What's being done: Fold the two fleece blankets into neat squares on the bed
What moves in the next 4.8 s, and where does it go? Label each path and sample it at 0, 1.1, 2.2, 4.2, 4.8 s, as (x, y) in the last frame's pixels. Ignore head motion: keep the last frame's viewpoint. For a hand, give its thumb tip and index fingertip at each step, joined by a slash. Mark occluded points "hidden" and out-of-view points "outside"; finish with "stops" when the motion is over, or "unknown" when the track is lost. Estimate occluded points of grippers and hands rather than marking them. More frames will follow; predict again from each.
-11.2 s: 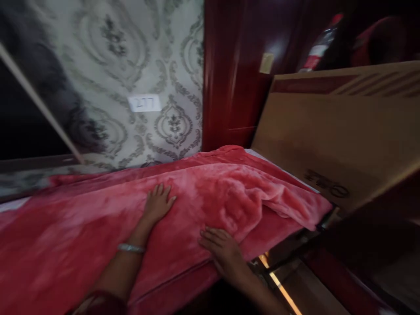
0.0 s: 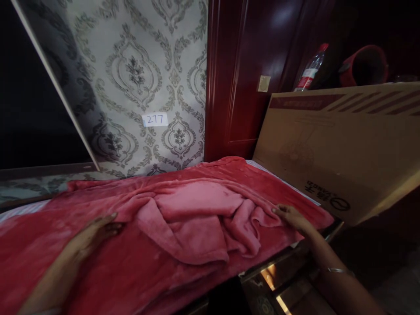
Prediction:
pink-red fleece blanket: (148, 236) (131, 251) (134, 239) (180, 218) (189, 216)
right hand: (270, 208)/(277, 213) (202, 227)/(199, 219) (210, 180)/(204, 175) (270, 133)/(263, 124) (328, 106)/(322, 100)

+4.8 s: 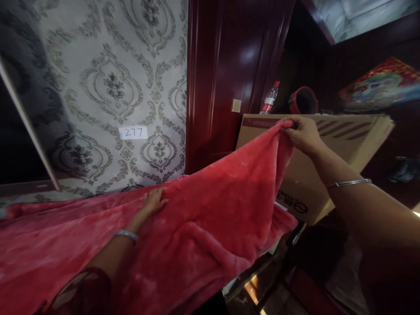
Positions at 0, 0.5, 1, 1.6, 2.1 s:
pink-red fleece blanket: (167, 236) (187, 230) (194, 232) (181, 230) (167, 240)
left hand: (164, 198)/(164, 189) (213, 179)/(209, 159) (238, 166)/(236, 166) (207, 164)/(201, 162) unknown
right hand: (280, 130)/(276, 126) (246, 150)/(235, 146) (240, 197)/(245, 173) (260, 230)/(254, 220) (264, 237)/(263, 220)

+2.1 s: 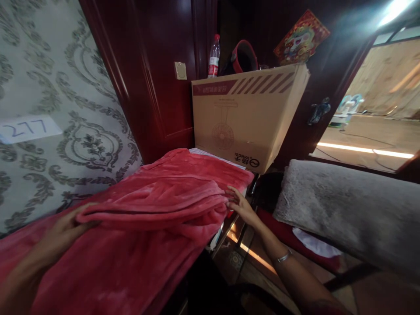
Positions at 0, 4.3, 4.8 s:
pink-red fleece blanket: (128, 249) (190, 189) (192, 197)
right hand: (226, 203)/(225, 188) (250, 148)/(251, 150) (242, 166)/(242, 168)

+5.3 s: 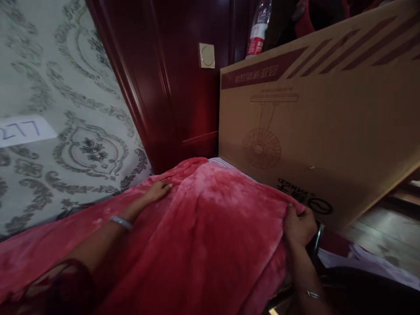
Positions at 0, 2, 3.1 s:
pink-red fleece blanket: (174, 258) (207, 230) (206, 234)
right hand: (291, 205)/(292, 208) (294, 200)/(287, 202) (294, 200)/(294, 197)

